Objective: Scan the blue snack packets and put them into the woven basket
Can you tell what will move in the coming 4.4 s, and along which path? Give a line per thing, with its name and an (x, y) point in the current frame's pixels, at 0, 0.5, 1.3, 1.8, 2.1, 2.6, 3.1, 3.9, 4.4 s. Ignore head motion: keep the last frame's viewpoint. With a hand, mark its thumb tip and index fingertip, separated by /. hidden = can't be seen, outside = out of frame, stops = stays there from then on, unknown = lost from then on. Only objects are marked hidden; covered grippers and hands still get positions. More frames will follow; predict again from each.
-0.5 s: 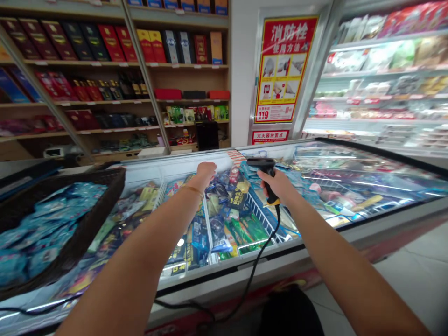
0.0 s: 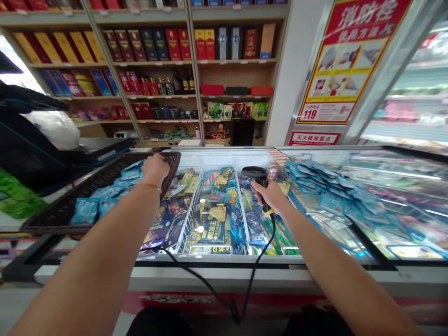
black barcode scanner: (258, 179) (264, 183) (264, 181) (264, 183) (262, 183) (258, 184) (258, 185) (377, 176) (416, 185)
blue snack packet: hidden hidden (224, 177) (225, 174) (223, 174) (224, 171) (225, 171) (304, 165) hidden
left hand: (171, 164)/(166, 161) (153, 169)/(149, 169) (227, 169)/(219, 171) (230, 176)/(221, 174) (227, 171)/(222, 170) (229, 171)/(222, 168) (228, 172)/(222, 168) (308, 166)/(302, 160) (341, 168)/(332, 161)
right hand: (248, 181)/(257, 184) (254, 186)/(262, 188) (255, 185)/(262, 189) (254, 187)/(260, 189) (252, 188)/(258, 190) (250, 192)/(258, 193) (251, 193)/(258, 196) (356, 176)/(370, 184) (392, 183)/(405, 191)

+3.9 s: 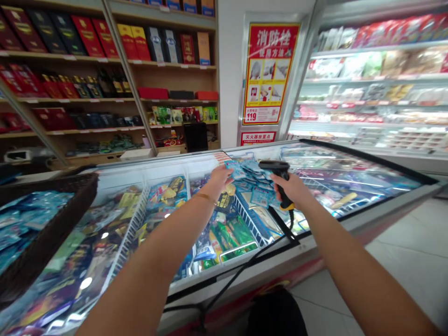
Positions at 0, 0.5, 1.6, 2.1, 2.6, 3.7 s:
black barcode scanner: (279, 174) (303, 176) (182, 198) (182, 198) (181, 196) (177, 198)
blue snack packet: hidden hidden hidden hidden (85, 167) (152, 186)
left hand: (237, 171)/(232, 166) (263, 168)/(257, 163) unknown
right hand: (266, 176)/(276, 181) (291, 176)/(298, 182) (172, 202)/(182, 204) (169, 204)/(181, 204) (169, 203)/(181, 202) (168, 208)/(178, 208)

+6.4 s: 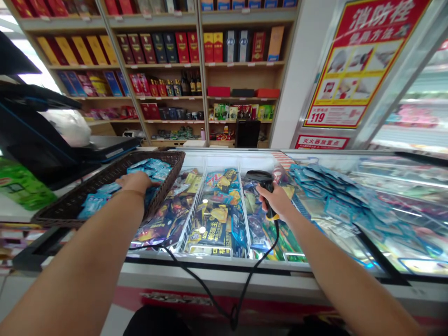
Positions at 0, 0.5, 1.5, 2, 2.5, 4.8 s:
black barcode scanner: (264, 183) (263, 183) (261, 183) (263, 182) (356, 182) (258, 183)
blue snack packet: hidden (162, 138) (231, 167) (232, 168) (285, 162) hidden
right hand: (253, 187)/(260, 190) (253, 187)/(260, 188) (252, 190)/(259, 192) (253, 188)/(260, 191) (338, 180)/(347, 187) (248, 187)/(255, 189)

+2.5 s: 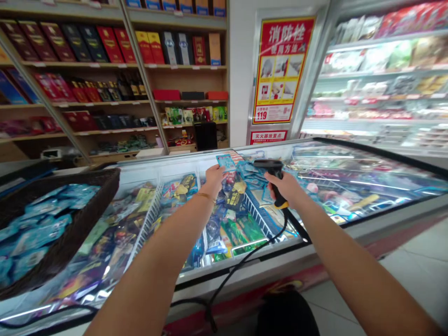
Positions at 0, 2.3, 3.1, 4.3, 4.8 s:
black barcode scanner: (273, 173) (197, 190) (200, 186) (197, 189) (271, 172)
blue snack packet: hidden (65, 185) (161, 179) (167, 179) (232, 165)
left hand: (227, 166)/(224, 164) (74, 188)/(68, 189) (166, 179)/(161, 185) (168, 179)/(165, 185) (232, 167)/(228, 168)
right hand: (261, 174)/(269, 178) (186, 197)/(198, 196) (192, 194)/(201, 193) (190, 198)/(196, 198) (260, 175)/(267, 178)

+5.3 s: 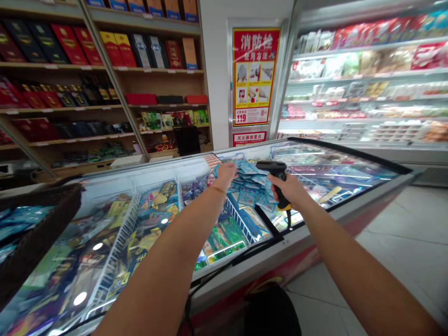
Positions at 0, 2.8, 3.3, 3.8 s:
black barcode scanner: (277, 174) (170, 203) (169, 199) (168, 200)
blue snack packet: hidden (6, 213) (80, 203) (134, 196)
left hand: (240, 167)/(238, 165) outside unknown
right hand: (266, 177)/(273, 180) (160, 212)/(172, 209) stops

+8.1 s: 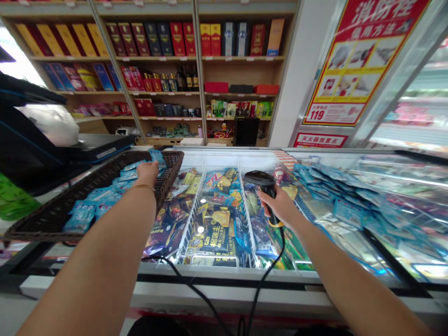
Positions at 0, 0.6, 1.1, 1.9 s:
blue snack packet: hidden (204, 146) (224, 165) (224, 164)

